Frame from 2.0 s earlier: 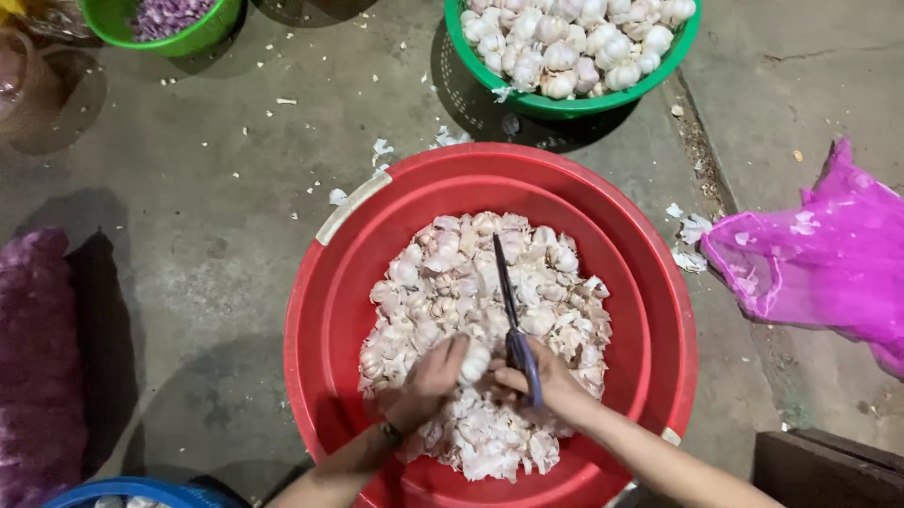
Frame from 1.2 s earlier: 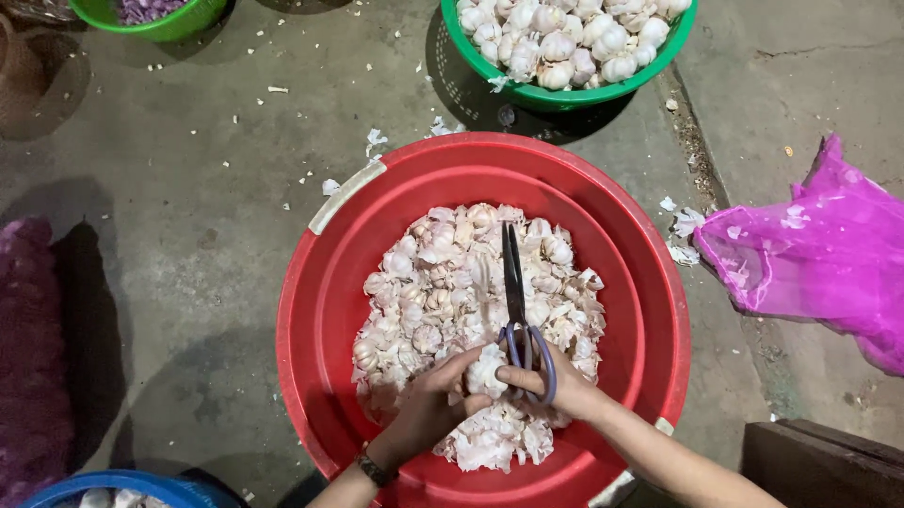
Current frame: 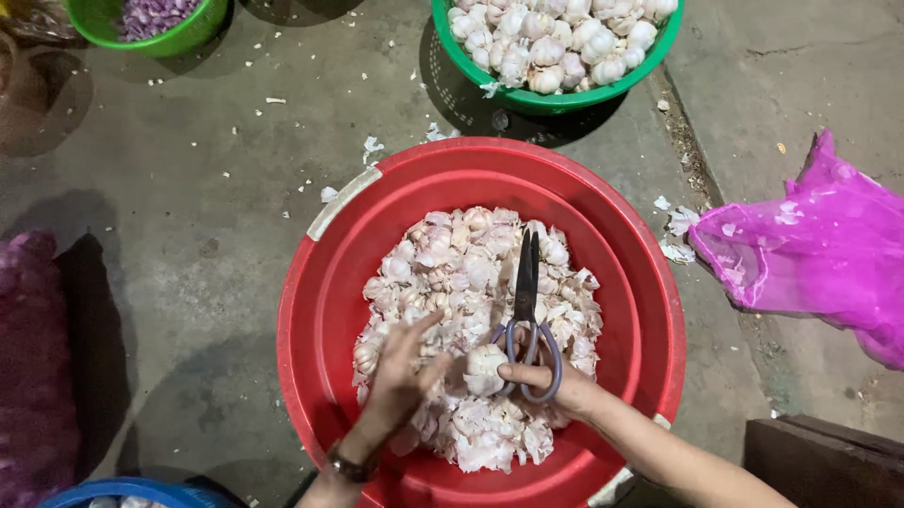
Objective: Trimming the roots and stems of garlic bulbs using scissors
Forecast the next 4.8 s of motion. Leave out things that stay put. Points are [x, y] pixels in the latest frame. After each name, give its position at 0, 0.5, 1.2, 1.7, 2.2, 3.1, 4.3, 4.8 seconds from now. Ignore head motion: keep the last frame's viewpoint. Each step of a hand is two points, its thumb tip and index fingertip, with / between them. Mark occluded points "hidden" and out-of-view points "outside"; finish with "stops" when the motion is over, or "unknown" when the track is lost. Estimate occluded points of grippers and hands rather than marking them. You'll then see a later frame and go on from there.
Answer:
purple-handled scissors: [525, 317] [510, 325] [510, 321] [513, 314] [517, 313] [468, 336] stops
white garlic bulb: hidden hidden hidden [453, 332] [480, 362] [490, 369] [478, 365] [480, 375]
left hand: [448, 357]/[448, 330] [455, 385]/[477, 351] [410, 318]/[388, 317] [443, 337]/[450, 313] [473, 383]/[475, 339] [495, 400]/[491, 342] [468, 380]/[473, 343] [474, 386]/[481, 355]
right hand: [504, 376]/[492, 347] [501, 376]/[496, 351] [508, 360]/[511, 349] [501, 357]/[507, 340] [500, 369]/[500, 343] [489, 366]/[483, 363] [495, 377]/[484, 352] [490, 397]/[490, 361]

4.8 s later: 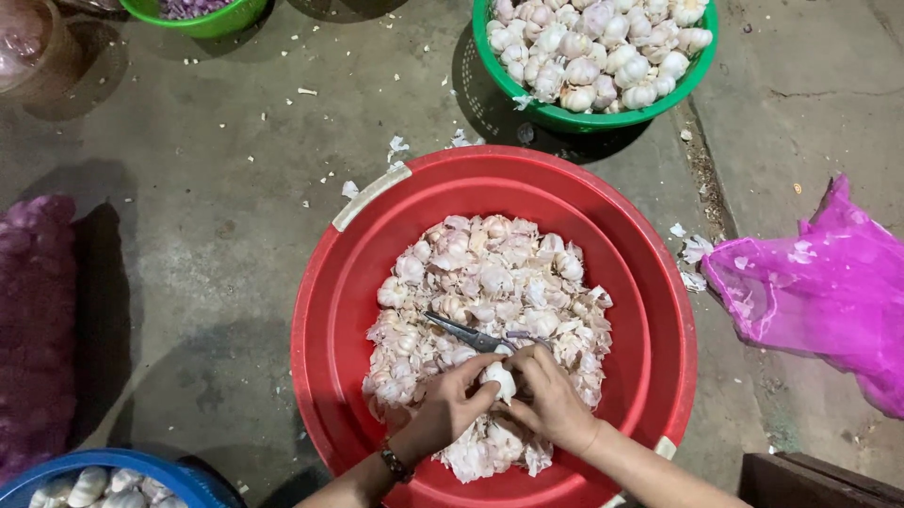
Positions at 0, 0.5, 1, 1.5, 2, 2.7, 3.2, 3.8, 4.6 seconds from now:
white garlic bulb: [497, 380] [496, 376] [491, 370] [482, 364] [508, 374] [503, 384] [485, 375] [498, 377] [498, 379]
left hand: [493, 390]/[500, 360] [492, 384]/[496, 355] [481, 378]/[488, 356] [471, 374]/[476, 348] [497, 391]/[507, 351] [501, 404]/[500, 349] [481, 381]/[480, 353] [482, 377]/[497, 358] [496, 405]/[495, 350]
right hand: [505, 403]/[508, 367] [512, 396]/[512, 366] [502, 387]/[503, 364] [502, 400]/[508, 398] [511, 376]/[501, 361] [504, 379]/[501, 376] [501, 385]/[499, 397] [496, 398]/[495, 393] [504, 371]/[499, 371]

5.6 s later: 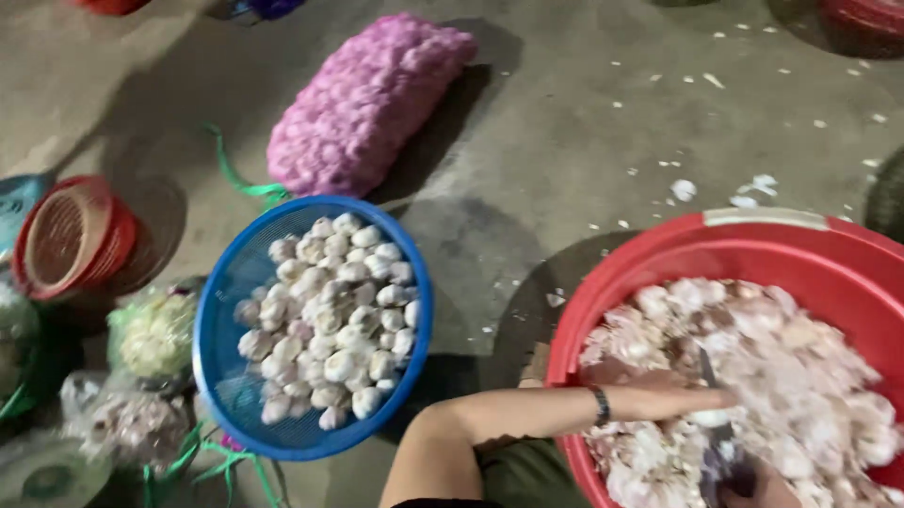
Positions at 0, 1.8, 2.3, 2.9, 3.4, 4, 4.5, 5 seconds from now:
purple-handled scissors: [718, 430] [870, 436] outside [887, 507] outside outside outside outside
white garlic bulb: hidden hidden hidden hidden hidden hidden [782, 453] [789, 489]
left hand: [728, 401]/[709, 403] [462, 305]/[434, 267] [732, 358]/[745, 338] [729, 481]/[763, 470] [758, 379]/[747, 344] outside [788, 418]/[806, 465] [804, 455]/[810, 465]
right hand: [730, 486]/[741, 458] [788, 456]/[815, 438] outside outside/[816, 506] outside outside outside outside

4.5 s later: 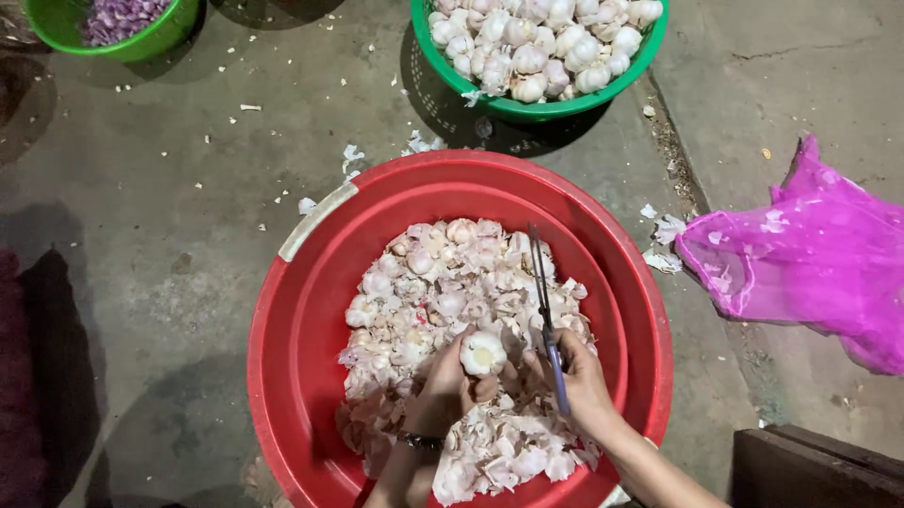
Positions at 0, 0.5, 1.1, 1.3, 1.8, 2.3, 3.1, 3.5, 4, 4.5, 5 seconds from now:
purple-handled scissors: [548, 327] [546, 323] [550, 326] [543, 330] [559, 320] [569, 324] [564, 323] [565, 327] [546, 331] [576, 322] [551, 332]
white garlic bulb: [483, 353] [500, 375] [447, 300] [490, 342] [508, 351] [513, 351] [519, 349] [521, 341] [521, 349] [512, 351] [470, 324]
left hand: [468, 326]/[498, 345] [486, 345]/[496, 346] [437, 277]/[443, 275] [474, 314]/[477, 311] [487, 344]/[505, 323] [508, 368]/[517, 325] [507, 351]/[511, 331] [513, 359]/[511, 339] [500, 350]/[500, 346] [514, 377]/[512, 323] [461, 335]/[469, 296]

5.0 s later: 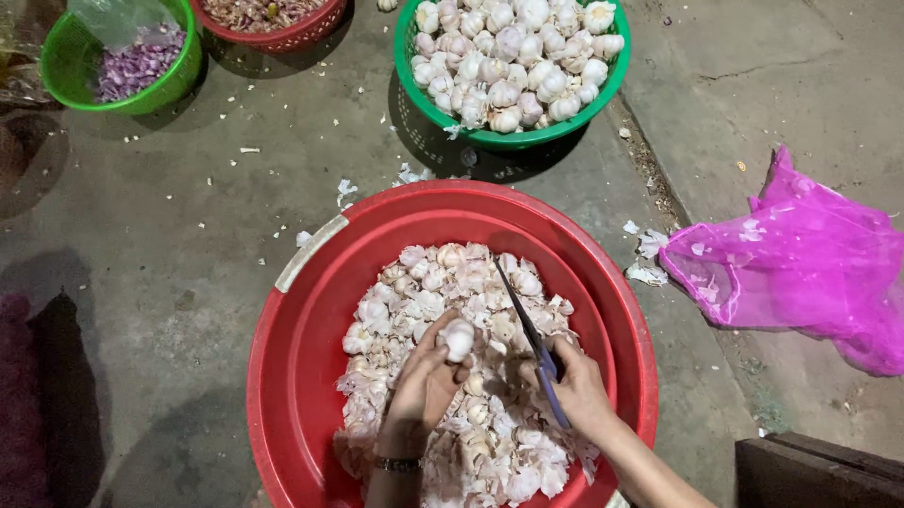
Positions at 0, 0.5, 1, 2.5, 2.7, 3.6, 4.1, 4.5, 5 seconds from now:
purple-handled scissors: [535, 343] [543, 333] [533, 334] [527, 344] [525, 344] [502, 358] [529, 349] [570, 332] [564, 335]
white garlic bulb: [456, 339] outside hidden hidden hidden hidden hidden hidden hidden
white garlic bulb: hidden hidden hidden [445, 344] [443, 344] [447, 333] [468, 335] [508, 356] [506, 361]
left hand: [446, 349]/[455, 311] outside/[91, 460] [412, 301]/[397, 283] [424, 336]/[457, 327] [424, 328]/[461, 336] [457, 351]/[436, 315] [478, 357]/[465, 318] [503, 382]/[503, 334] [500, 381]/[511, 354]
right hand: [522, 371]/[537, 361] [526, 365]/[538, 359] [531, 370]/[540, 347] [520, 372]/[531, 364] [521, 373]/[535, 368] [503, 395]/[530, 356] [514, 374]/[521, 364] [526, 371]/[526, 338] [523, 375]/[528, 347]

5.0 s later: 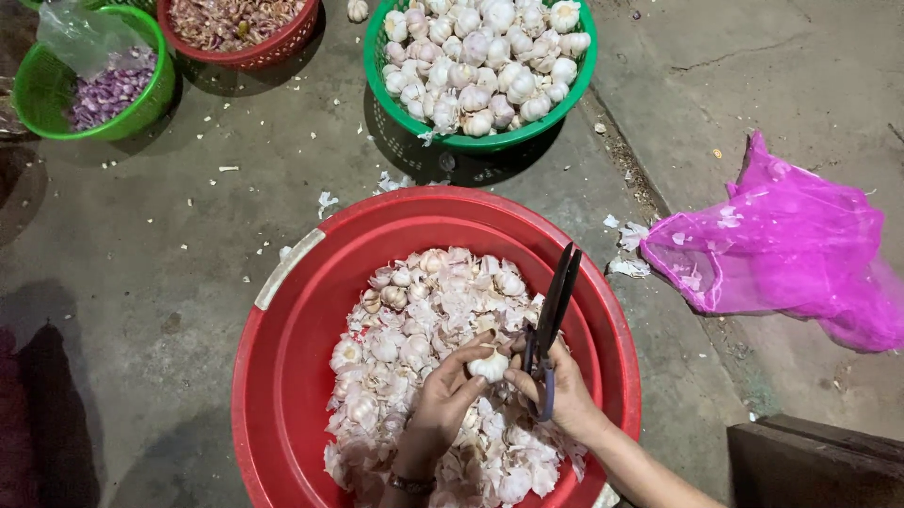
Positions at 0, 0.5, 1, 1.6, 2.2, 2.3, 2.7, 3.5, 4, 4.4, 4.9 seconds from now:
purple-handled scissors: [547, 336] [538, 329] [518, 337] [511, 340] [501, 342] [505, 339] [523, 332] [523, 342] [495, 375] [531, 335] [541, 334]
white garlic bulb: hidden hidden hidden [432, 368] [478, 378] [482, 378] [490, 371] [494, 378] [475, 358] [477, 361] [488, 377]
left hand: [483, 386]/[493, 358] [186, 459]/[191, 445] [388, 362]/[401, 330] [430, 371]/[438, 342] [454, 351]/[465, 364] [433, 343]/[453, 348] [469, 374]/[487, 342] [484, 390]/[487, 349] [485, 378]/[468, 351] [465, 370]/[463, 343] [445, 358]/[447, 349]
right hand: [507, 378]/[511, 350] [509, 373]/[512, 343] [515, 378]/[517, 342] [502, 379]/[506, 360] [488, 391]/[495, 366] [490, 387]/[496, 366] [502, 377]/[500, 356] [504, 377]/[507, 366] [502, 394]/[501, 367] [511, 367]/[516, 355] [503, 385]/[510, 364]

